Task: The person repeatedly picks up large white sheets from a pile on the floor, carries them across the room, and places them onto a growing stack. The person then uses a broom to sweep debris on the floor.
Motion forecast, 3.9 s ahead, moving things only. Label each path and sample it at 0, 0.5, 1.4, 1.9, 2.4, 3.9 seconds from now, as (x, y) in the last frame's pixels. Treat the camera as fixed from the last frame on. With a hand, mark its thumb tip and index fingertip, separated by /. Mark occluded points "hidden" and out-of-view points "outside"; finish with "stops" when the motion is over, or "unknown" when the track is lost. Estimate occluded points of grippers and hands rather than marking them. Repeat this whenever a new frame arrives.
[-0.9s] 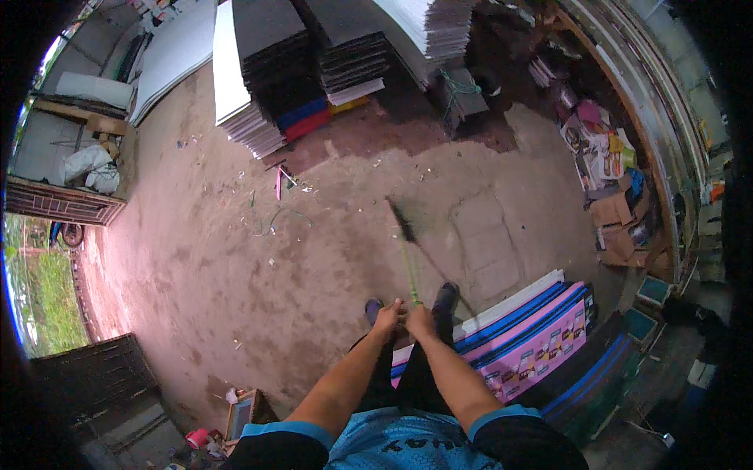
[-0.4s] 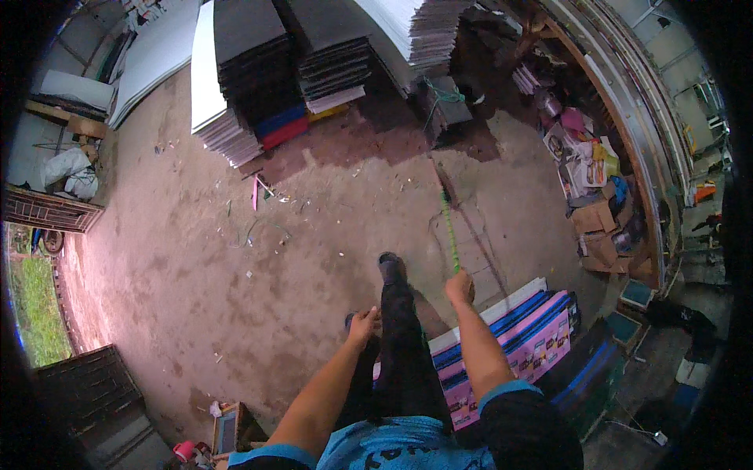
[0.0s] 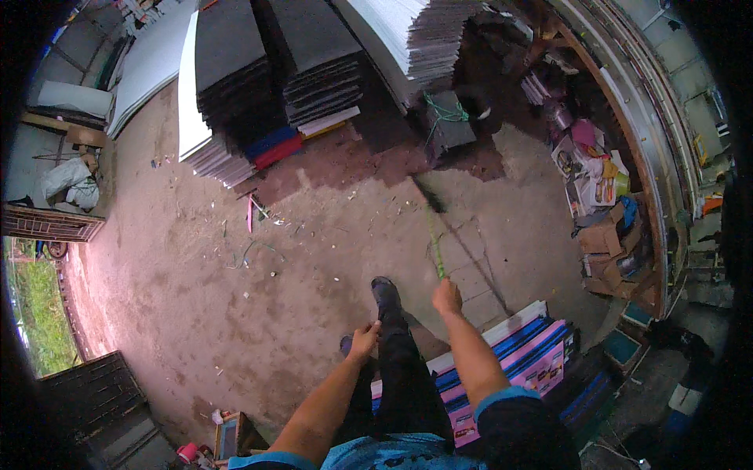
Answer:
broom with green handle: (432, 233) (416, 190) (385, 190) (344, 208) (325, 171) (305, 185)
left hand: (378, 322)/(380, 326) (390, 299)/(391, 304) (366, 296)/(370, 298) (327, 318)/(331, 321) (314, 322)/(323, 326) (302, 327)/(308, 328)
right hand: (442, 288)/(445, 282) (429, 245)/(434, 243) (401, 241)/(405, 240) (370, 269)/(376, 261) (338, 210)/(345, 209) (339, 229)/(344, 225)

